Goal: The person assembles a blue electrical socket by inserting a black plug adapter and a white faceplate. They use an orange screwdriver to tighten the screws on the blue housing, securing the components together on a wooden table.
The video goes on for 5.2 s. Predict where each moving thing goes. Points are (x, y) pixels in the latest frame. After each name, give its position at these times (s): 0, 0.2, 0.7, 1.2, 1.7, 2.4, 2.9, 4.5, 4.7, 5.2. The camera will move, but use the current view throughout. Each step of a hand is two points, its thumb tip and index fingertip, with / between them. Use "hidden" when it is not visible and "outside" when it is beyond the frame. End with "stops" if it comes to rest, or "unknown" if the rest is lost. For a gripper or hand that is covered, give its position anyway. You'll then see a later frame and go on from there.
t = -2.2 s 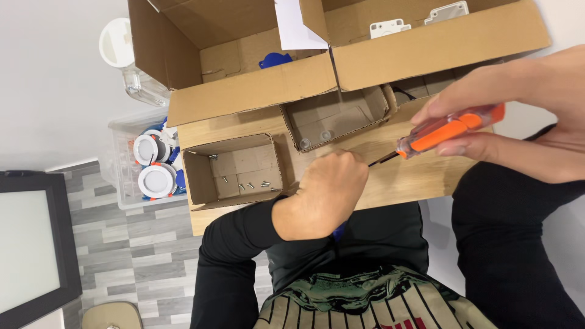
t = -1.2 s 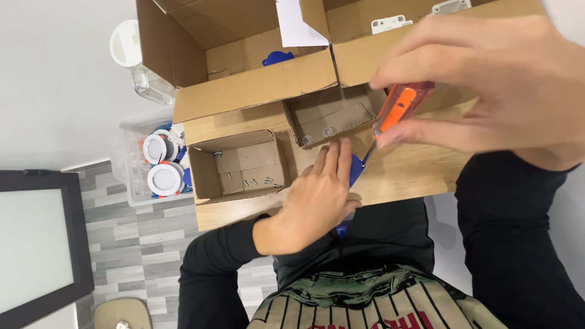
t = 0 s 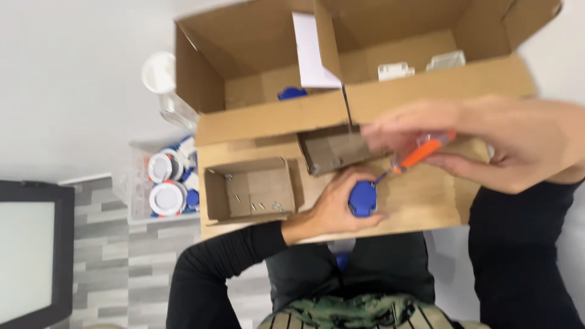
orange screwdriver: (413, 157) (405, 159) (397, 152) (400, 170) (394, 158) (398, 166) (398, 164) (358, 166) (287, 180) (259, 188)
blue socket with white housing: (363, 198) (362, 198) (361, 198) (361, 199) (361, 200) (361, 199) (361, 198) (371, 202) (367, 214) (371, 215)
right hand: (435, 158)/(387, 126) (419, 175)/(383, 136) (378, 187)/(371, 131) (419, 173)/(371, 149) (386, 181)/(379, 141) (394, 185)/(373, 158) (394, 199)/(366, 144) (379, 190)/(361, 147) (306, 200)/(293, 183) (272, 200)/(268, 183)

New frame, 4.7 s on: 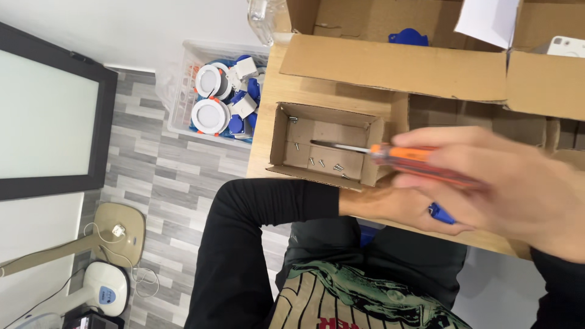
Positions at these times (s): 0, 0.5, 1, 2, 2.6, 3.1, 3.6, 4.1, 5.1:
orange screwdriver: (393, 154) (349, 151) (443, 145) (546, 243) (553, 250) outside outside outside outside
blue socket with white housing: (441, 213) (444, 215) (444, 187) (444, 187) (444, 187) (444, 187) (441, 191) (440, 197) (442, 198)
small metal screw: (297, 146) (296, 147) (313, 140) (367, 201) (370, 209) (415, 225) (469, 224) (473, 228) (470, 223)
left hand: (467, 227)/(480, 188) (462, 234)/(476, 178) (472, 272)/(494, 245) (377, 227)/(371, 228) (375, 233)/(363, 237) (439, 274)/(436, 240) (446, 227)/(472, 195) (448, 228)/(471, 198) (451, 229)/(470, 196)
right hand: (409, 188)/(401, 161) (357, 169)/(366, 150) (465, 165)/(525, 123) outside outside outside outside outside outside

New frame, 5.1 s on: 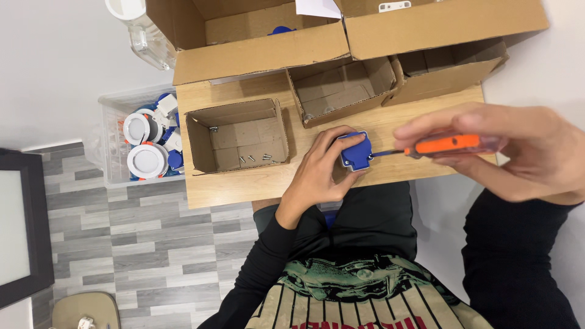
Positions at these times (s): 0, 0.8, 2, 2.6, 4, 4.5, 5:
orange screwdriver: (428, 147) (426, 138) (424, 139) (421, 139) (425, 131) stops
right hand: (454, 155)/(447, 119) (443, 147)/(440, 104) (420, 161)/(439, 110) (413, 165)/(423, 101) (423, 140)/(436, 89) (406, 139)/(430, 98) (405, 154)/(438, 102)

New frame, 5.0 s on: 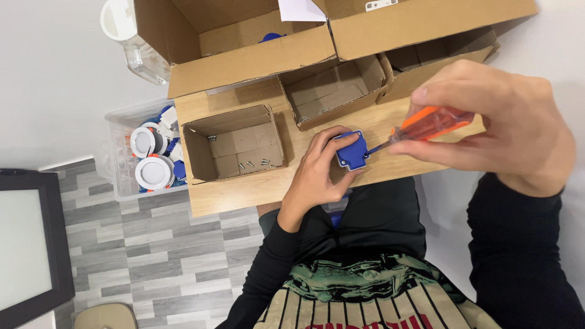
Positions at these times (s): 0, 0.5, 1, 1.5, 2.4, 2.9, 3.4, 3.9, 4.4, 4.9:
orange screwdriver: (413, 129) (406, 139) (398, 132) (421, 92) (414, 113) stops
left hand: (361, 169)/(357, 135) (360, 168)/(355, 135) (361, 170)/(354, 138) (361, 171)/(354, 137) (338, 170)/(329, 131) (353, 179)/(344, 143) (356, 170)/(340, 129) (354, 182)/(360, 158) (357, 173)/(350, 139) (364, 182)/(354, 140)
right hand: (394, 151)/(419, 98) (439, 139)/(404, 117) (400, 149)/(399, 100) (420, 112)/(408, 83) (373, 138)/(362, 133) (381, 140)/(364, 114) (366, 167)/(363, 128) (365, 159)/(360, 124) (363, 175)/(359, 143) (370, 155)/(368, 120)

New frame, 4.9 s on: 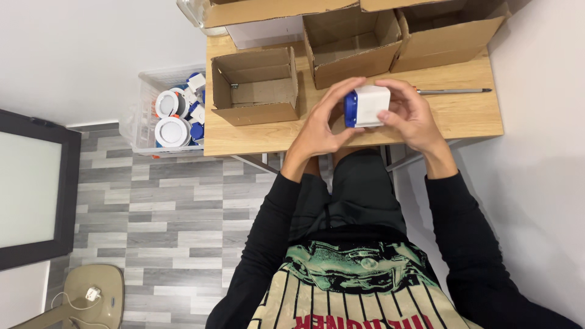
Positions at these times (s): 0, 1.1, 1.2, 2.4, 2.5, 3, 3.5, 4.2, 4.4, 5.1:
blue socket with white housing: (367, 107) (361, 107) (362, 109) (363, 113) (362, 119) (310, 154) (179, 160) (212, 118) (204, 99) hidden
left hand: (368, 131)/(363, 81) (368, 126)/(355, 73) (365, 124)/(363, 87) (359, 133)/(367, 115) (347, 135)/(361, 122) (315, 172)/(306, 147) (169, 173)/(160, 148) (209, 107)/(207, 113) (208, 97)/(204, 96) outside
right hand: (377, 113)/(380, 79) (369, 130)/(373, 87) (367, 133)/(370, 95) (379, 113)/(369, 82) (376, 128)/(368, 97) (341, 165)/(330, 168) (438, 134)/(432, 133) (394, 125)/(389, 126) (393, 125)/(389, 126) (401, 121)/(395, 121)

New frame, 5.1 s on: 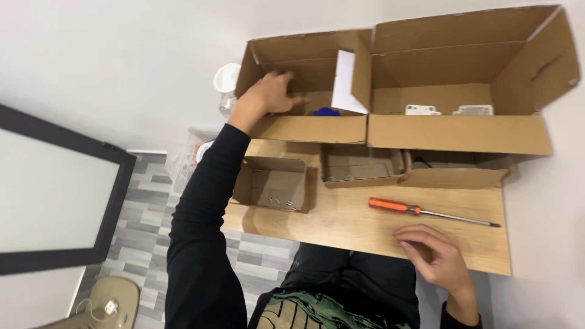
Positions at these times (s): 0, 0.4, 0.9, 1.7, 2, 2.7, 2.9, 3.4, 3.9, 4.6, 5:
blue socket cover with black plug insert: (326, 112) (328, 109) (337, 106) (271, 207) (272, 189) (300, 217) (336, 218) (337, 219) (335, 224) (337, 215) (339, 217)
black rubber gasket: hidden hidden hidden hidden hidden hidden hidden (427, 159) (420, 218) (353, 233) (353, 224)
small cardboard box of screws: (272, 185) (272, 185) (272, 185) (274, 180) (274, 160) (270, 157) stops
left hand: (308, 98)/(291, 74) (326, 114)/(326, 107) (336, 108)/(337, 102) (269, 211)/(268, 196) (260, 181)/(271, 179) (321, 240)/(316, 213) (350, 234)/(345, 212) (338, 225)/(344, 209) (335, 227)/(333, 224) (341, 242)/(334, 229) (344, 237)/(335, 203)
right hand: (403, 242)/(397, 241) (401, 239)/(396, 236) (401, 238)/(395, 235) (440, 156)/(453, 162) (427, 153)/(444, 146) (444, 167)/(455, 162) (438, 161)/(443, 151) (441, 159)/(444, 157) (413, 212)/(419, 204) (362, 238)/(361, 239) (361, 231)/(363, 233)

